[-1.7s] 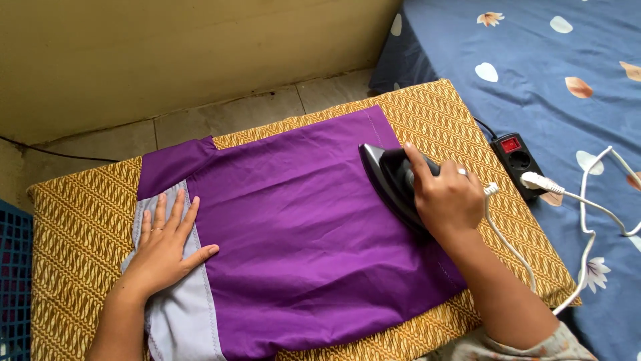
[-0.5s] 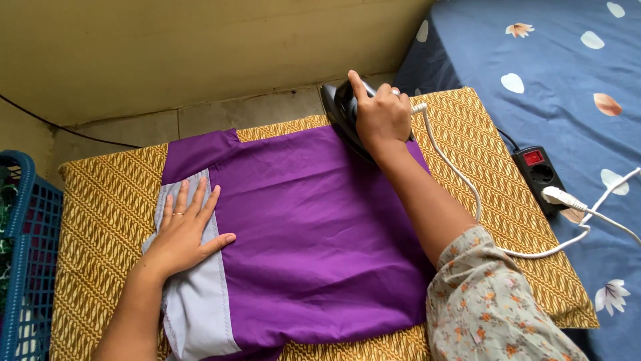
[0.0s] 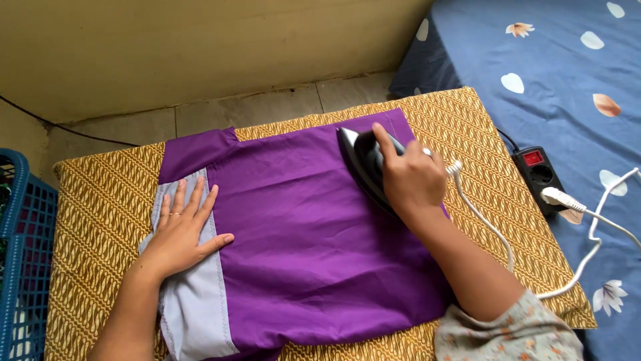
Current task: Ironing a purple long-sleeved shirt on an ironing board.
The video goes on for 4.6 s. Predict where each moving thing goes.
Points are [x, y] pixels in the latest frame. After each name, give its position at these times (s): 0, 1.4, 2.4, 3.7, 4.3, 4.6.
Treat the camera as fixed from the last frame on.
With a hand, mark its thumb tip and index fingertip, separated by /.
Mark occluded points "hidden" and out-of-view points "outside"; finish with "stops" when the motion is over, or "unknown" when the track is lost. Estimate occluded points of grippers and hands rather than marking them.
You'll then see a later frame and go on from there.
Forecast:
black electric iron: [379, 170] [380, 199] [333, 146] [338, 134] [342, 188] [328, 181]
right hand: [396, 152]/[378, 125] [393, 185]/[374, 165] [347, 123]/[323, 102] [354, 111]/[334, 89] [354, 168]/[339, 148] [341, 159]/[325, 140]

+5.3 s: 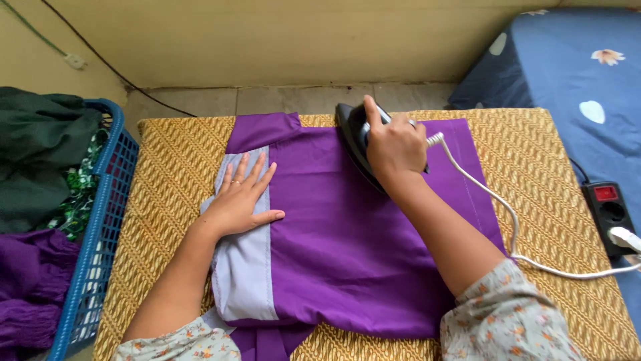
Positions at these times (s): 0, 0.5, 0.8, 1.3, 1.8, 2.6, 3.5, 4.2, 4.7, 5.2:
black electric iron: [369, 144] [366, 179] [348, 154] [337, 150] [334, 150] [358, 172] [323, 144] [289, 156] [277, 168] [278, 168]
left hand: [281, 216]/[272, 162] [281, 217]/[272, 163] [281, 217]/[272, 163] [281, 218]/[271, 163] [280, 218]/[272, 163] [270, 212]/[252, 158] [224, 175]/[218, 163] [225, 174]/[216, 175] [222, 197]/[215, 190] [221, 197]/[213, 190]
right hand: [386, 123]/[369, 97] [388, 166]/[369, 138] [366, 137]/[350, 113] [352, 129]/[335, 105] [349, 130]/[330, 108] [367, 157]/[343, 142] [325, 125]/[302, 117] [292, 137]/[266, 129] [268, 160]/[247, 149] [272, 156]/[250, 147]

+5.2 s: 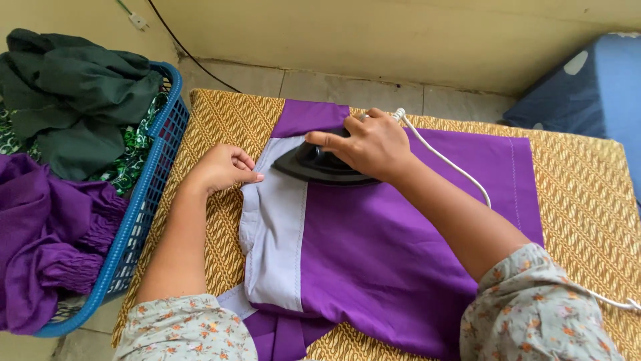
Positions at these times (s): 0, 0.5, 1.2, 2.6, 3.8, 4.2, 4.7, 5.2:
black electric iron: [329, 160] [357, 149] [422, 160] [373, 140] [339, 163] [327, 192] [317, 191] [367, 218]
left hand: [261, 180]/[254, 171] [262, 179]/[254, 171] [260, 180]/[252, 171] [261, 182]/[254, 173] [260, 181]/[252, 173] [247, 203]/[245, 183] stops
right hand: [325, 147]/[305, 135] [363, 130]/[342, 119] [431, 138]/[423, 118] [375, 123]/[360, 111] [338, 148]/[325, 128] [330, 181]/[310, 165] [325, 178]/[299, 165] [376, 209]/[354, 194]

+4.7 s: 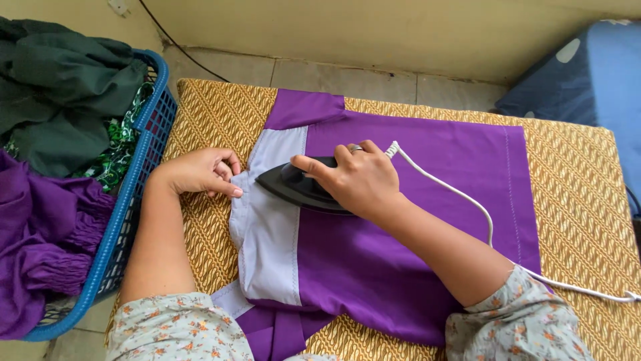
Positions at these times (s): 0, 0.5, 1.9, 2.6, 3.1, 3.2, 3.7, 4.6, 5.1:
black electric iron: [312, 185] [364, 210] [317, 174] [306, 197] [363, 215] [378, 218] [397, 186] [457, 231] [473, 174]
left hand: [238, 195]/[237, 177] [238, 195]/[236, 178] [238, 195]/[236, 178] [237, 195]/[236, 178] [240, 198]/[238, 179] [251, 191]/[238, 163] [336, 209]/[323, 162] stops
right hand: [320, 171]/[294, 158] [372, 201]/[350, 187] [318, 159]/[303, 140] [317, 185]/[289, 173] [374, 204]/[355, 185] [388, 208]/[372, 187] [411, 170]/[399, 147] [476, 222]/[466, 197] [492, 150]/[492, 133]

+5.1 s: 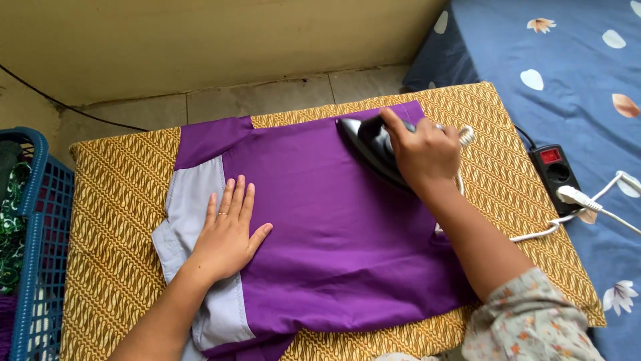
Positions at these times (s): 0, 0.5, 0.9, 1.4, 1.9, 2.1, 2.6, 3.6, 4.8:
black electric iron: [381, 152] [387, 184] [370, 204] [362, 209] [360, 209] [348, 208] [408, 191] [429, 121] [491, 119]
left hand: [269, 225]/[247, 184] [269, 228]/[248, 183] [268, 231]/[248, 183] [266, 239]/[249, 184] [266, 244]/[251, 185] [265, 243]/[250, 184] [264, 242]/[250, 185] [264, 241]/[250, 184] [188, 185]/[168, 165]
right hand: [390, 127]/[385, 111] [396, 168]/[386, 149] [380, 196]/[361, 183] [369, 199]/[350, 192] [367, 201]/[349, 197] [358, 201]/[334, 196] [420, 182]/[405, 171] [441, 97]/[443, 77] [501, 92]/[510, 79]

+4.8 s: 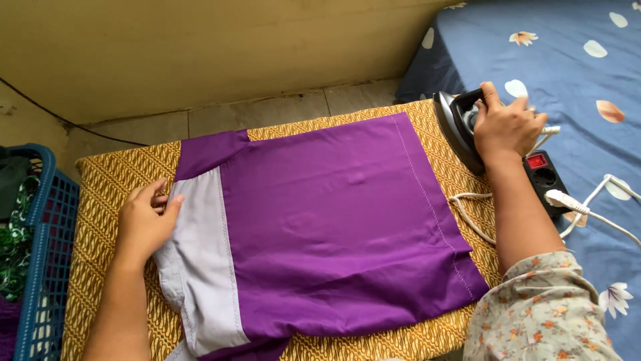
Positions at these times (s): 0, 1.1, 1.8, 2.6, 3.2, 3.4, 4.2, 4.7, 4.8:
purple long-sleeved shirt: [306, 233] [309, 231] [294, 189] [296, 195] [294, 196] stops
left hand: [182, 198]/[163, 179] [161, 187]/[159, 177] [177, 135]/[166, 125] [165, 146]/[157, 154] [180, 226]/[154, 211] [175, 233]/[151, 221] [197, 282]/[198, 265] [178, 240]/[146, 222] [198, 241]/[173, 217]
right hand: [480, 102]/[488, 90] [408, 135]/[421, 135] [394, 88]/[408, 80] [397, 106]/[407, 96] [417, 173]/[416, 158] [428, 175]/[424, 163] [435, 234]/[439, 215] [478, 99]/[497, 90] [474, 97]/[493, 88]

